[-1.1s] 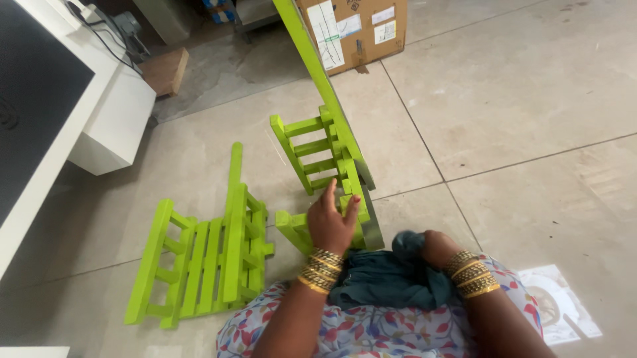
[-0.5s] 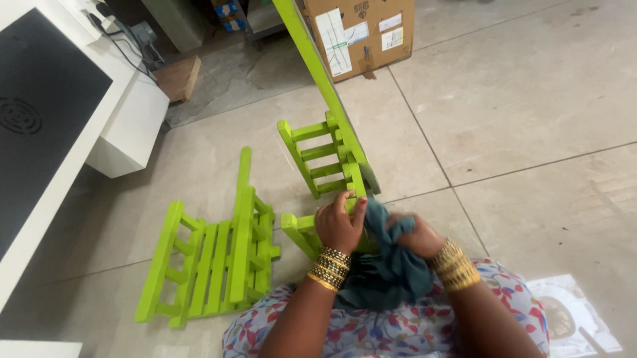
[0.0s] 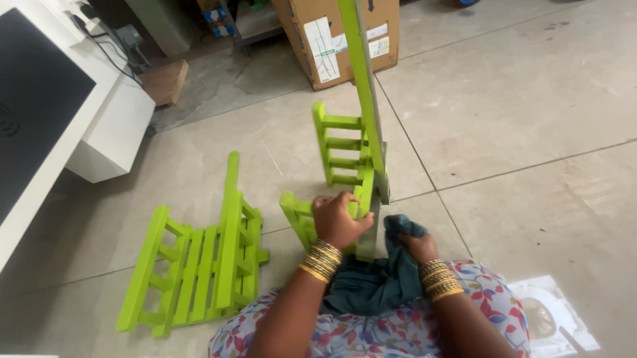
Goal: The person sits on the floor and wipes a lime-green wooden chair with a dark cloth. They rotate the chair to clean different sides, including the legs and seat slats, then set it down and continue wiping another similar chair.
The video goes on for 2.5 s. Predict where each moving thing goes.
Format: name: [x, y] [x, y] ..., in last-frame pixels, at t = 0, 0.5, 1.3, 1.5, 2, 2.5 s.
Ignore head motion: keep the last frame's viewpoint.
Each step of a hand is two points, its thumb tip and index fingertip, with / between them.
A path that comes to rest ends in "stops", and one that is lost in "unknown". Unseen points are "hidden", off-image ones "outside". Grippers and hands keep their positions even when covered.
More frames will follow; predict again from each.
dark teal cloth: [383, 273] [357, 288] [361, 262] [366, 263] [370, 262] [374, 260]
left hand: [369, 213]/[355, 201] [346, 195]/[329, 169] [336, 207]/[325, 190] stops
right hand: [396, 231]/[395, 228] [352, 272]/[358, 263] [393, 216]/[382, 198] [393, 208]/[383, 200] [397, 213]/[380, 201] [409, 203]/[388, 193]

